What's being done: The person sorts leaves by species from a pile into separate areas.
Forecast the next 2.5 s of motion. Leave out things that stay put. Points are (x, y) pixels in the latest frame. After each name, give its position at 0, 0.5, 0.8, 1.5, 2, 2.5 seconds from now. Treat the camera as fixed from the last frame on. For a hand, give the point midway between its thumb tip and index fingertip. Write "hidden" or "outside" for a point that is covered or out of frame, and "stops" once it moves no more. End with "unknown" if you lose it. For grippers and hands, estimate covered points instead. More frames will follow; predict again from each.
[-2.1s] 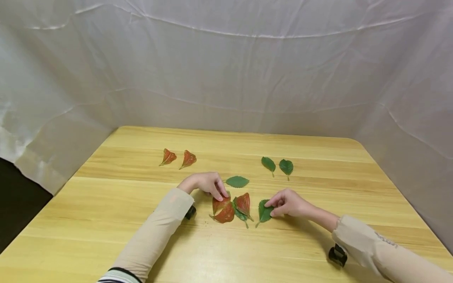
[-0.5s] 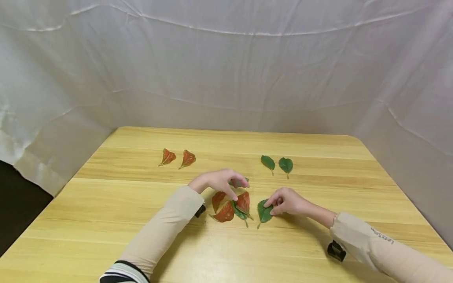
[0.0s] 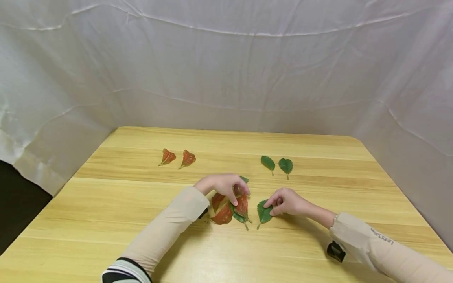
curled red leaf: (241, 205) (243, 205) (243, 202) (244, 185) (236, 167) (229, 159)
left hand: (245, 200) (242, 204) (243, 201) (243, 184) (234, 173) (228, 164)

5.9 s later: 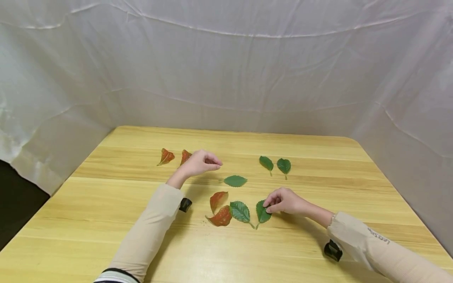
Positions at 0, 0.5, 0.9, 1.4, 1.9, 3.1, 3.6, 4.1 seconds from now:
left hand: (222, 166) (222, 182) (222, 194) (222, 198) (225, 201) stops
right hand: (267, 210) (266, 210) (266, 210) (266, 210) (266, 210) (249, 179) (240, 178) (240, 177)

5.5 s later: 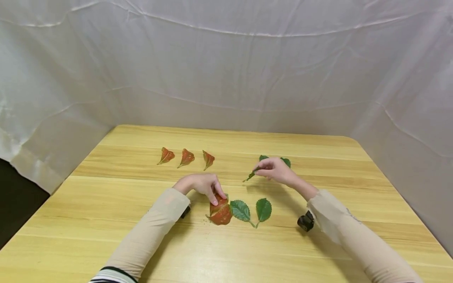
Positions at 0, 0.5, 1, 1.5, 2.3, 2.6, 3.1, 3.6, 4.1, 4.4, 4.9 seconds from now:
green leaf: (252, 174) (268, 170) (284, 169) (298, 166) stops
right hand: (256, 172) (272, 166) (286, 164) (299, 164) (304, 162) (303, 163) (302, 165) (303, 160) (293, 164) (284, 174) (271, 191)

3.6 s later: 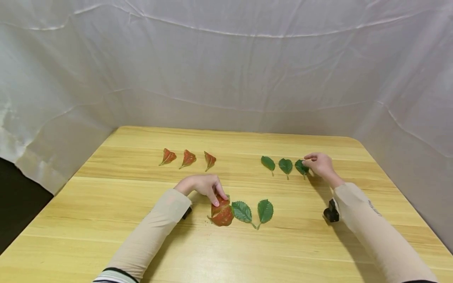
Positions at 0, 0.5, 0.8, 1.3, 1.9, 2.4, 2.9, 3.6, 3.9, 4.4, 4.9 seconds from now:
broad red leaf: (220, 204) (220, 204) (220, 204) (220, 204) (220, 204) (219, 203) (216, 205) (214, 205) (215, 201) (214, 193) (214, 185)
left hand: (224, 202) (225, 202) (224, 202) (225, 198) (226, 199) (225, 203) (220, 203) (209, 202) (210, 198) (213, 190) (210, 178)
right hand: (304, 161) (294, 165) (285, 175) (272, 192) (266, 207) stops

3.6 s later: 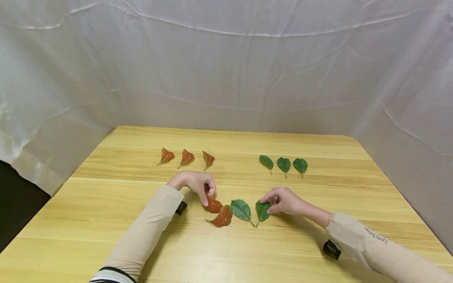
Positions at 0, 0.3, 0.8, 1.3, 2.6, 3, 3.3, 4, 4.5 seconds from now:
broad red leaf: (213, 204) (214, 200) (212, 193) (213, 184) (173, 175) (160, 174) (156, 179) (152, 183) (153, 183)
left hand: (208, 201) (208, 197) (211, 189) (209, 178) (175, 167) (163, 168) (158, 172) (156, 175) (157, 162)

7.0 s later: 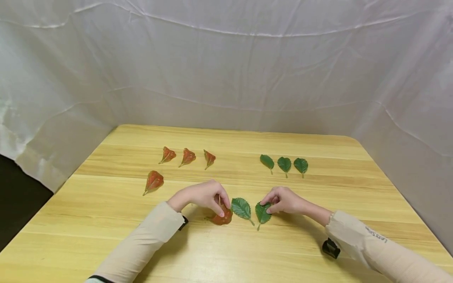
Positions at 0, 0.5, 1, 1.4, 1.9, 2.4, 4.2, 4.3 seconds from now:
veined green leaf: (241, 208) (241, 208) (241, 208) (241, 208) (241, 208) (241, 207) (276, 188) (276, 188)
right hand: (265, 209) (266, 208) (263, 204) (253, 199) (243, 203) (242, 198) (280, 185) (280, 186)

